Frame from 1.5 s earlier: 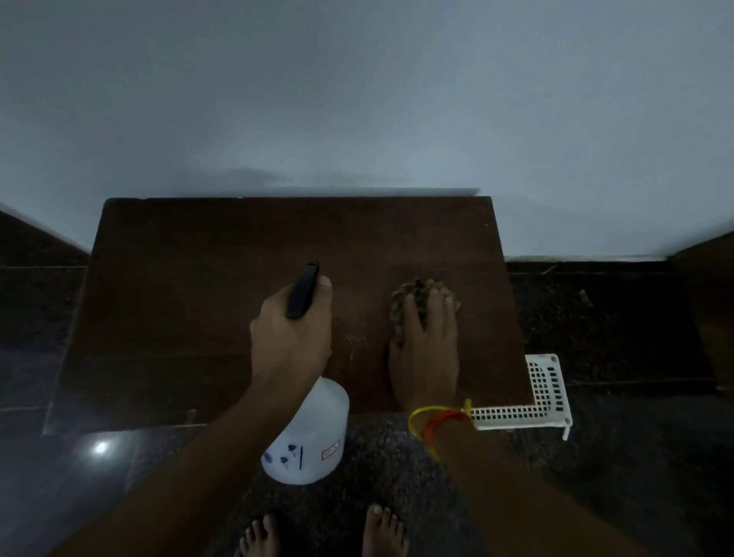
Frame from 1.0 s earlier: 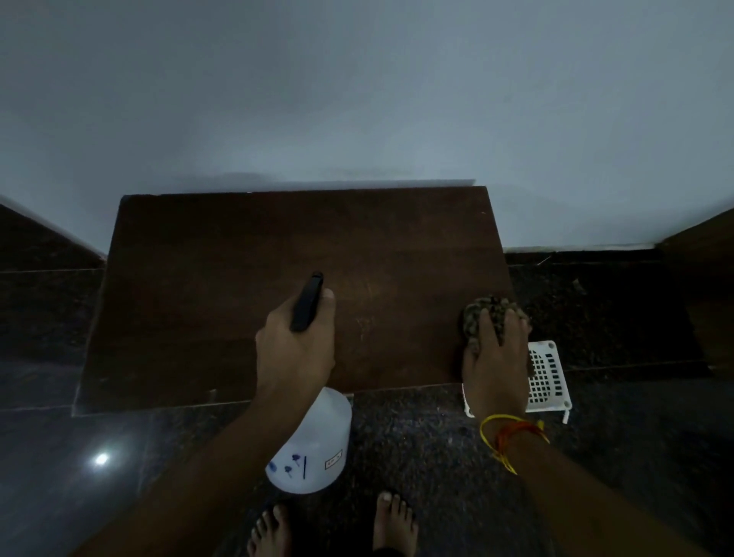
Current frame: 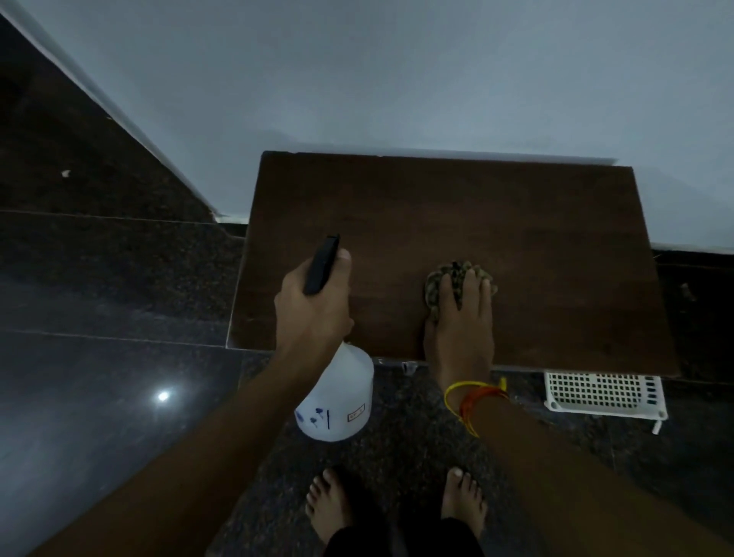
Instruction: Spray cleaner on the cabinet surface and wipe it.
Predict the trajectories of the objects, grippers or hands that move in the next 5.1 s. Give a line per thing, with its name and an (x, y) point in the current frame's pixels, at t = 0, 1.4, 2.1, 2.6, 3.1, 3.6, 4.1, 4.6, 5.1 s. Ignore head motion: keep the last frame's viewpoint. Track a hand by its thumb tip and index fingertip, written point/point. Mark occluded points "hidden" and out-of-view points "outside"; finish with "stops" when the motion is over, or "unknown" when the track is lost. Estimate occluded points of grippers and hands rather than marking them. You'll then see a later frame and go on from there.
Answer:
white spray bottle with black nozzle: (338, 388) (150, 419) (173, 381) (194, 323) (203, 312) (270, 317) (379, 355) (472, 394) (478, 470)
green checkered cloth: (458, 284) (243, 323) (274, 235) (272, 191) (287, 166) (393, 166) (440, 241) (524, 267) (554, 290)
left hand: (343, 249)/(352, 273) (145, 284)/(161, 310) (176, 245)/(194, 275) (201, 192)/(214, 219) (208, 190)/(222, 216) (275, 189)/(285, 214) (393, 219)/(398, 240) (484, 252)/(487, 272) (492, 330)/(488, 353)
right hand: (433, 319)/(449, 279) (244, 367)/(232, 326) (264, 264)/(269, 233) (260, 213)/(271, 200) (277, 187)/(282, 160) (381, 188)/(390, 156) (423, 276)/(434, 241) (507, 305)/(519, 266) (536, 322)/(546, 287)

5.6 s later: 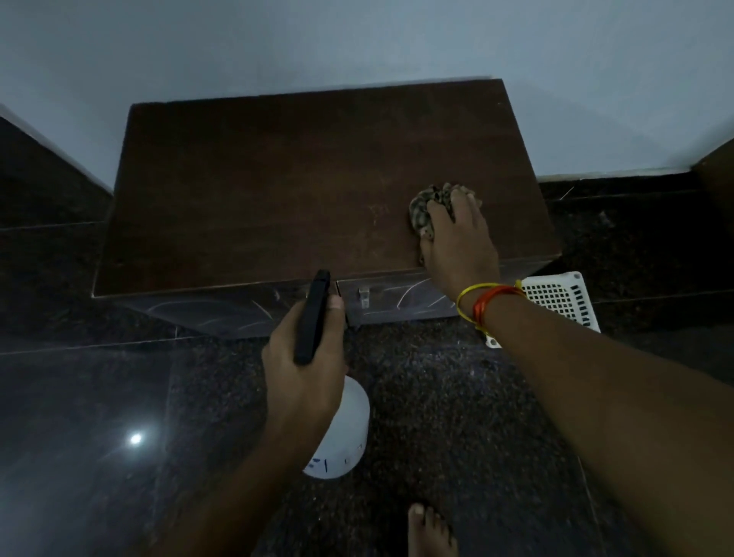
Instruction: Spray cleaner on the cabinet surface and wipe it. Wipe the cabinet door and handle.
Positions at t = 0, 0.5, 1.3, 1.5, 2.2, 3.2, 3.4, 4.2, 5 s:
white spray bottle with black nozzle: (345, 423) (382, 421) (364, 421) (360, 428) (367, 455) (340, 467) (329, 466) (389, 466) (312, 439)
green checkered cloth: (440, 207) (442, 212) (425, 277) (423, 302) (473, 312) (463, 321) (459, 321) (508, 325) (409, 323)
left hand: (337, 300)/(350, 313) (363, 326)/(374, 338) (343, 355)/(351, 362) (339, 360)/(347, 370) (373, 383)/(372, 407) (358, 401)/(353, 421) (346, 400)/(342, 422) (415, 413)/(405, 424) (302, 376)/(302, 389)
right hand: (427, 233)/(434, 201) (429, 236)/(438, 211) (418, 306)/(424, 278) (420, 330)/(425, 302) (466, 328)/(481, 308) (462, 333)/(474, 316) (458, 332)/(471, 314) (504, 336)/(520, 319) (406, 333)/(418, 319)

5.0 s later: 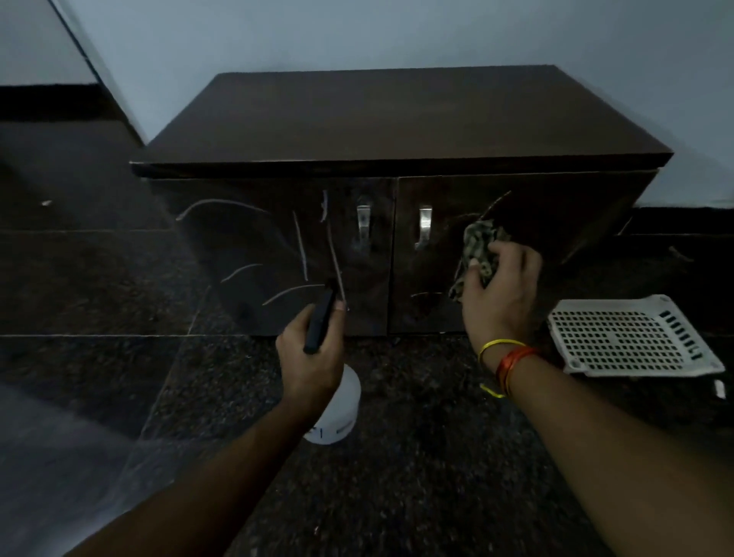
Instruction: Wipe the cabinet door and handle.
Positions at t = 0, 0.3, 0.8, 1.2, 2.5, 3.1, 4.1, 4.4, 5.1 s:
white spray bottle with black nozzle: (339, 404) (307, 397) (249, 398) (241, 466) (246, 464) (363, 363) (406, 336) (408, 354) (417, 352)
green checkered cloth: (479, 248) (413, 265) (348, 264) (348, 310) (420, 271) (423, 205) (500, 204) (483, 221) (481, 219)
left hand: (338, 302)/(335, 332) (291, 296)/(294, 323) (224, 296)/(233, 327) (224, 369)/(233, 393) (255, 370)/(259, 386) (356, 265)/(359, 291) (384, 247)/(393, 270) (385, 267)/(393, 289) (406, 268)/(411, 287)
right hand: (475, 260)/(491, 244) (406, 278)/(420, 265) (343, 282)/(352, 274) (342, 329)/(351, 321) (415, 281)/(427, 272) (416, 229)/(421, 219) (502, 218)/(510, 205) (473, 262)/(486, 222) (492, 254)/(486, 218)

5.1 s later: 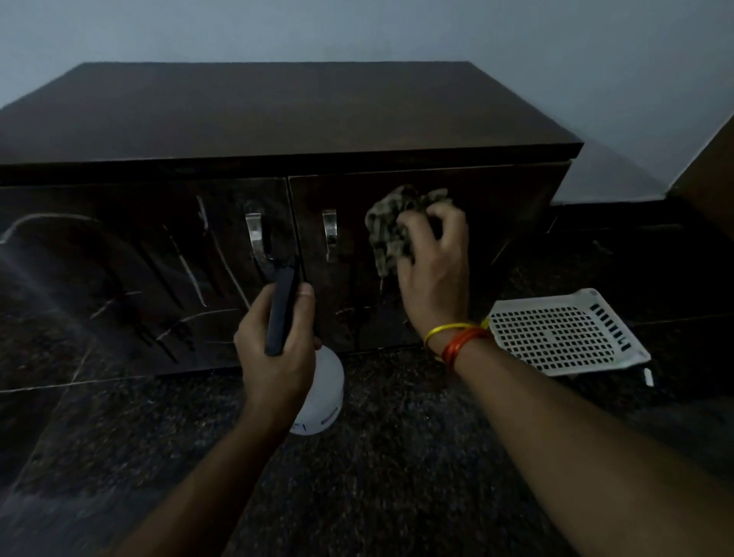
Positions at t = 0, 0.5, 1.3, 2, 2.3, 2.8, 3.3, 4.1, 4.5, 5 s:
white spray bottle with black nozzle: (323, 390) (341, 386) (358, 389) (348, 393) (331, 391) (281, 403) (267, 409) (270, 411) (261, 406) (257, 407)
green checkered cloth: (398, 223) (467, 203) (524, 208) (425, 231) (384, 251) (355, 236) (331, 261) (302, 222) (285, 228) (329, 310)
left hand: (305, 287)/(313, 309) (319, 285)/(328, 311) (341, 287)/(346, 315) (330, 291)/(335, 317) (313, 289)/(322, 307) (259, 289)/(271, 316) (245, 290)/(258, 312) (242, 288)/(258, 311) (230, 281)/(245, 311) (225, 287)/(241, 309)
right hand: (415, 261)/(403, 221) (473, 237)/(480, 196) (523, 236)/(542, 201) (424, 256)/(442, 228) (384, 278)/(388, 248) (364, 264)/(363, 229) (330, 277)/(348, 251) (311, 234)/(303, 228) (312, 222)/(297, 197) (358, 326)/(346, 299)

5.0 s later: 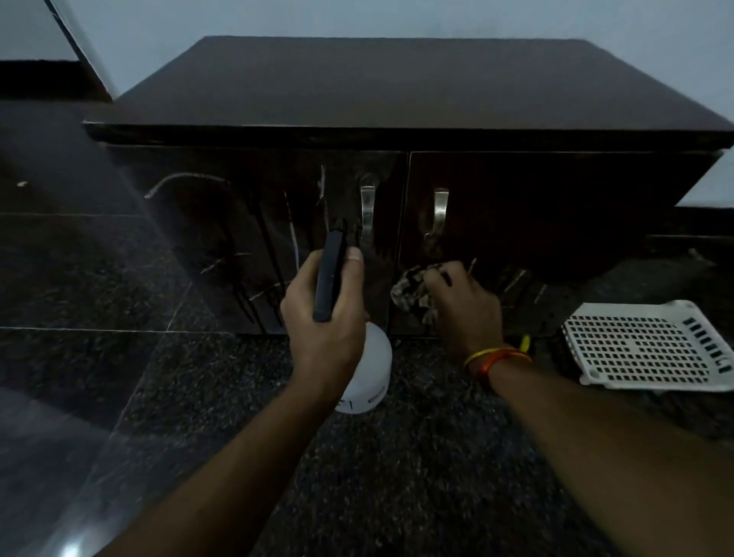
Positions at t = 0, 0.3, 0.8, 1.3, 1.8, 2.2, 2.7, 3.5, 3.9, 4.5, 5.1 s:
white spray bottle with black nozzle: (370, 370) (381, 363) (385, 371) (393, 372) (388, 376) (369, 382) (370, 382) (373, 381) (379, 377) (406, 381) (442, 383)
green checkered cloth: (415, 289) (404, 264) (420, 263) (442, 234) (394, 216) (395, 227) (437, 291) (408, 286) (430, 292) (484, 296) (516, 295)
left hand: (351, 253)/(358, 277) (360, 249)/(369, 273) (370, 253)/(376, 277) (379, 252)/(386, 275) (374, 250)/(381, 274) (354, 254)/(364, 278) (352, 260)/(362, 283) (352, 290)/(359, 304) (365, 293)/(368, 307) (390, 297)/(396, 311) (426, 298)/(430, 310)
right hand: (441, 309)/(434, 280) (413, 265)/(426, 260) (439, 269)/(444, 245) (469, 234)/(478, 215) (413, 221)/(422, 233) (410, 231)/(414, 240) (449, 279)/(462, 280) (418, 292)/(433, 284) (444, 294)/(463, 290) (488, 315)/(496, 293) (522, 311)/(523, 290)

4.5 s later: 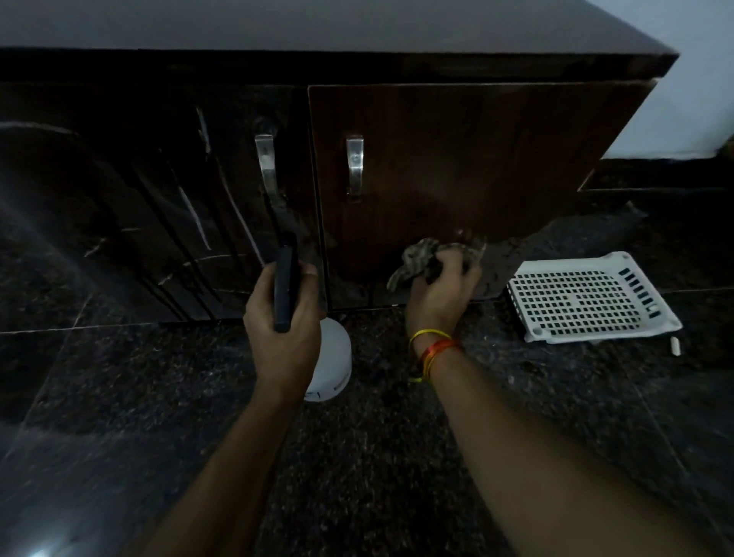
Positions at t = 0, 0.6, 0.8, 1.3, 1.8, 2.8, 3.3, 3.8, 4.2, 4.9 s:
white spray bottle with black nozzle: (330, 361) (371, 359) (383, 355) (393, 361) (393, 361) (384, 369) (365, 372) (327, 370) (317, 381) (299, 382)
green checkered cloth: (424, 260) (457, 256) (501, 245) (520, 246) (511, 261) (474, 289) (444, 287) (400, 289) (356, 270) (335, 242)
left hand: (308, 268)/(315, 283) (349, 265)/(355, 279) (361, 261)/(364, 279) (373, 266)/(377, 282) (372, 270)/(377, 286) (363, 277)/(370, 291) (338, 277)/(348, 288) (295, 274)/(307, 283) (290, 283)/(298, 291) (264, 288)/(275, 297)
right hand: (428, 280)/(436, 256) (463, 272)/(464, 250) (498, 268)/(506, 240) (519, 273)/(523, 246) (514, 280)/(523, 259) (476, 278)/(500, 281) (434, 274)/(455, 274) (404, 282)/(403, 282) (351, 270)/(379, 267) (327, 267)/(339, 239)

